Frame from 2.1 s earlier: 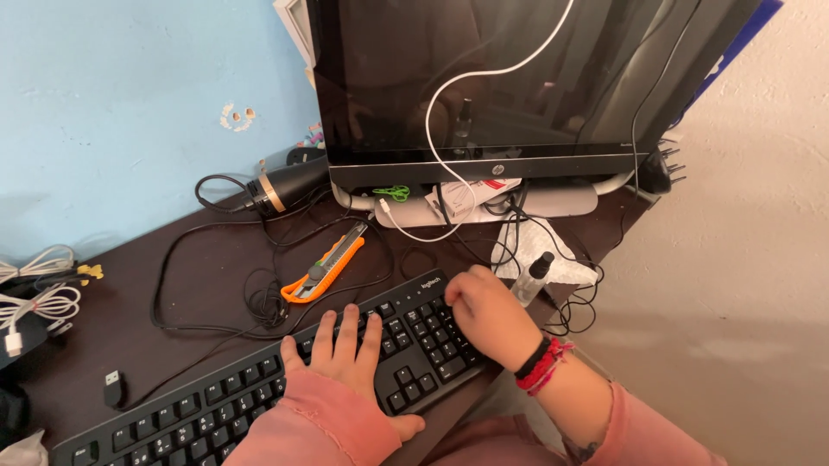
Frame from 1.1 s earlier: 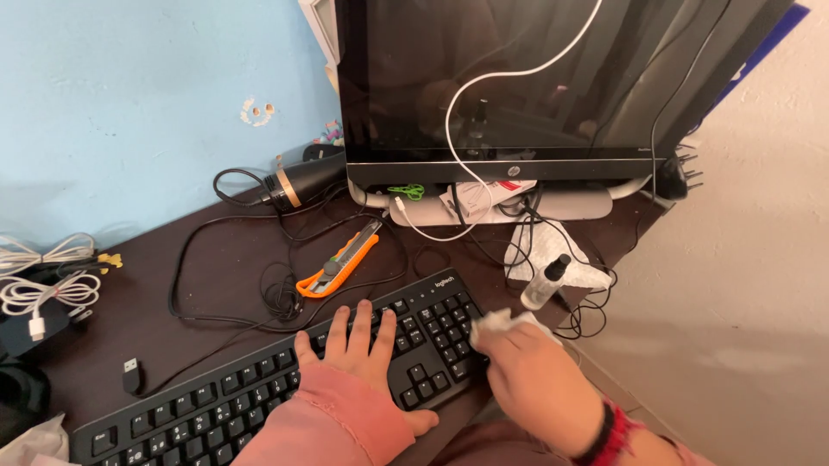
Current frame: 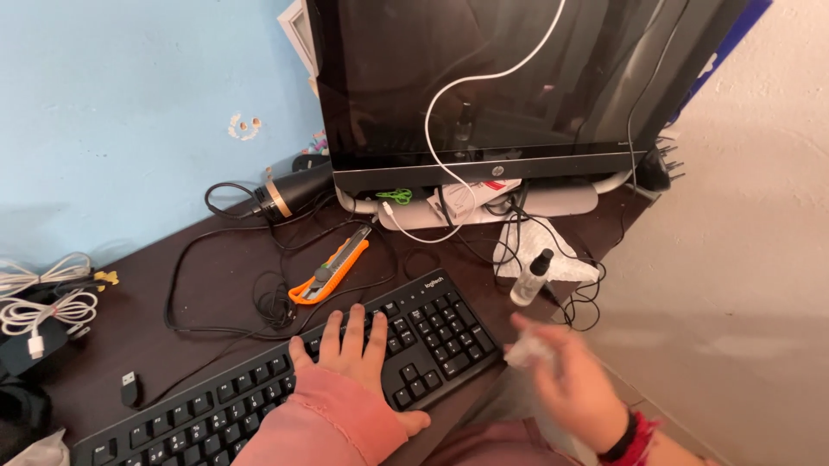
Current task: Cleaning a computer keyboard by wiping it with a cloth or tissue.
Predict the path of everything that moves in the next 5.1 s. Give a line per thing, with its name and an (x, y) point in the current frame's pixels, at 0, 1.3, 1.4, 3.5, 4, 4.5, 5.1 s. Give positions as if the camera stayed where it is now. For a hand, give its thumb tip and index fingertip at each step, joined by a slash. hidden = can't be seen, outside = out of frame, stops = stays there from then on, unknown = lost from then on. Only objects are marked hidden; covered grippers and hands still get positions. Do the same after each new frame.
crumpled white cleaning wipe: (527, 351) (488, 385) hidden (596, 447) (566, 421) (494, 354) (462, 362)
right hand: (532, 352)/(530, 331) (458, 400)/(457, 321) (443, 375)/(444, 301) (590, 417)/(581, 388) (553, 410)/(547, 394) (492, 357)/(489, 348) (456, 363)/(456, 352)

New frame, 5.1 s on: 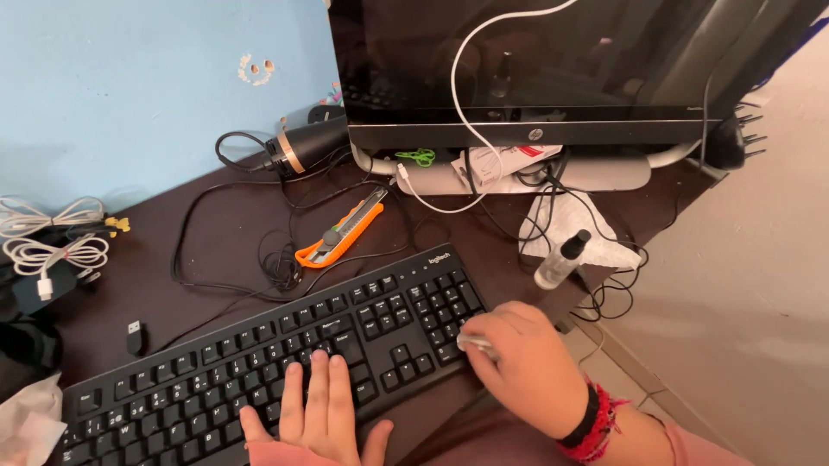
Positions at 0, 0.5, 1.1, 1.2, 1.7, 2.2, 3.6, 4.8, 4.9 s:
crumpled white cleaning wipe: (474, 343) (462, 346) (445, 339) (461, 334) (439, 342) (471, 335) (477, 336) (489, 339) (482, 342)
right hand: (467, 343)/(469, 332) (464, 337)/(461, 348) (454, 335)/(439, 339) (460, 334)/(450, 334) (441, 334)/(434, 343) (475, 329)/(461, 328) (477, 335)/(463, 332) (507, 355)/(488, 359) (500, 353)/(481, 358)

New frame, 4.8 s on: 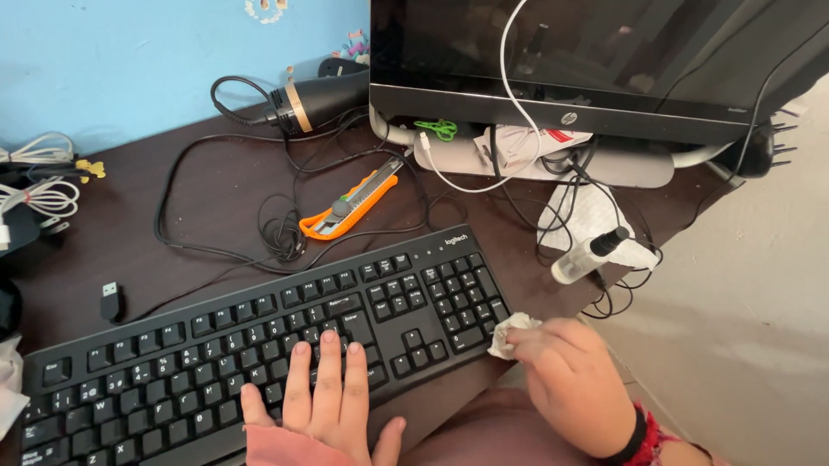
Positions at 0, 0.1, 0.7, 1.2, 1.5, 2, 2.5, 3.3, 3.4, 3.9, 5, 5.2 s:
crumpled white cleaning wipe: (512, 335) (505, 338) (499, 338) (480, 345) (481, 341) (504, 336) (482, 308) (509, 329) (507, 319) (503, 336) (546, 447) outside
left hand: (400, 425)/(353, 346) (400, 424)/(353, 345) (402, 425)/(355, 344) (402, 425)/(355, 344) (403, 426)/(355, 344) (402, 423)/(355, 344) (405, 418)/(356, 343) (400, 425)/(353, 345) (400, 427)/(353, 345) (398, 431)/(354, 352) outside/(437, 392) outside/(456, 380)
right hand: (530, 354)/(510, 356) (523, 351)/(504, 356) (519, 344)/(513, 359) (507, 346)/(491, 367) (502, 345)/(487, 364) (529, 345)/(510, 358) (495, 349)/(485, 336) (504, 362)/(512, 345) (489, 374)/(507, 346) (471, 391)/(496, 375) (583, 413)/(531, 378) (542, 463)/(520, 406)

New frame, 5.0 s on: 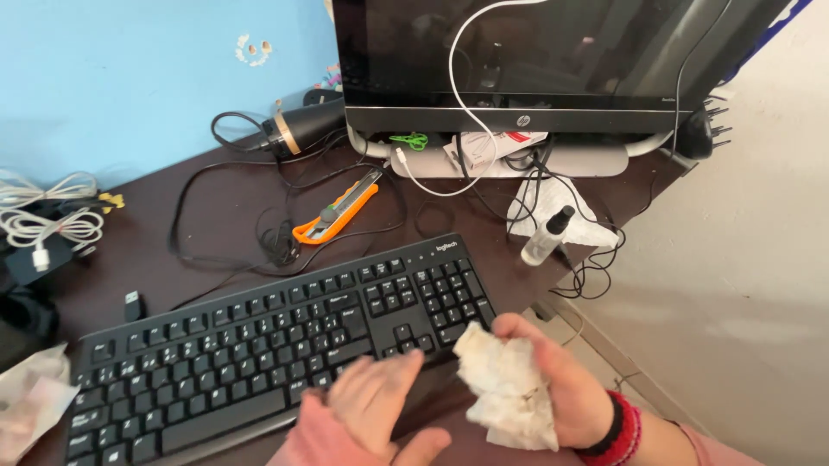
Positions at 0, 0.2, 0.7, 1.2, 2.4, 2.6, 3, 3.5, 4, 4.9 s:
crumpled white cleaning wipe: (506, 387) (486, 411) (475, 433) (495, 439) outside outside (510, 344) (472, 349) (467, 338) (460, 321)
left hand: (444, 432)/(414, 353) (459, 418)/(431, 343) (415, 384)/(398, 339) (454, 447)/(467, 381) (453, 435)/(465, 430) (508, 464)/outside (465, 407)/(456, 375) (450, 357)/(401, 253) (454, 353)/(402, 248) (448, 356)/(396, 244)
right hand: (532, 353)/(494, 335) (501, 397)/(484, 357) outside (529, 444)/(474, 408) outside outside/(478, 457) (501, 355)/(507, 351) (470, 387)/(470, 341) (449, 357)/(457, 307) (435, 389)/(461, 313)

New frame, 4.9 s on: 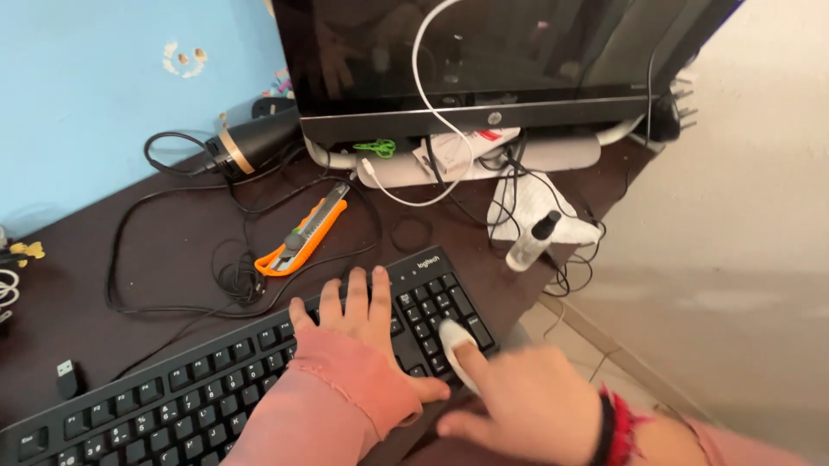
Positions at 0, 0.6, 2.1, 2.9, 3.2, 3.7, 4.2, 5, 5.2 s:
crumpled white cleaning wipe: (457, 347) (458, 328) (444, 315) (457, 326) (451, 318) (462, 315) (475, 321) (473, 331) (464, 327)
left hand: (450, 389)/(377, 270) (451, 389)/(373, 270) (453, 389)/(377, 270) (445, 383)/(366, 266) (445, 382)/(369, 265) (456, 377)/(457, 303) (461, 386)/(470, 307) (459, 387)/(480, 321) (460, 382)/(505, 355)
right hand: (440, 427)/(456, 337) (477, 442)/(473, 334) (412, 425)/(450, 333) (422, 285)/(409, 274) (431, 285)/(415, 257) (430, 274)/(421, 274) (436, 285)/(424, 282) (418, 276)/(423, 279) (439, 304)/(427, 291)

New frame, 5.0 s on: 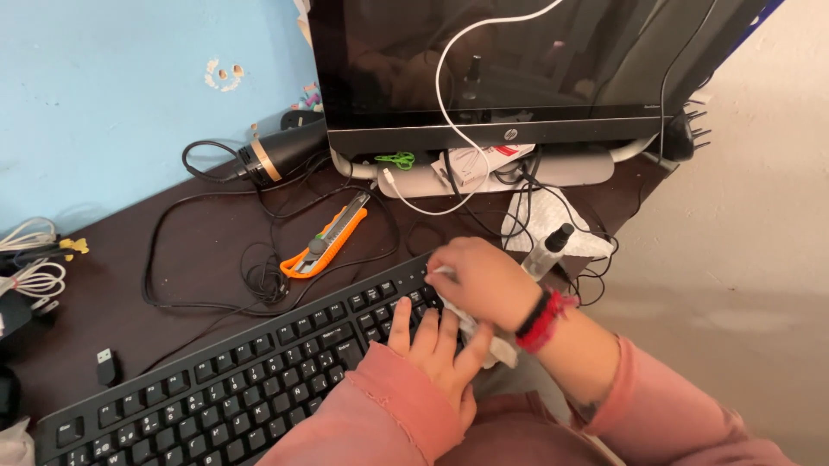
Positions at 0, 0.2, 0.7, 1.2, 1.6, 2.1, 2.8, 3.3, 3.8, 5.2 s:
crumpled white cleaning wipe: (481, 331) (472, 328) (476, 373) (459, 337) (502, 346) (439, 298) (479, 375) (459, 334) (450, 325) (459, 321)
left hand: (466, 385)/(488, 322) (467, 379)/(511, 355) (468, 380)/(412, 262) (461, 370)/(405, 263) (466, 382)/(404, 263) (466, 378)/(402, 263) (464, 388)/(406, 268) (465, 385)/(406, 269) (463, 384)/(403, 266) (460, 369)/(391, 259)
right hand: (430, 276)/(434, 280) (449, 304)/(438, 292) (457, 322)/(435, 304) (467, 370)/(466, 372) (500, 301)/(495, 299) (453, 329)/(452, 331) (453, 309)/(449, 317) (459, 309)/(447, 308) (472, 337)/(462, 340) (458, 302)/(436, 274)

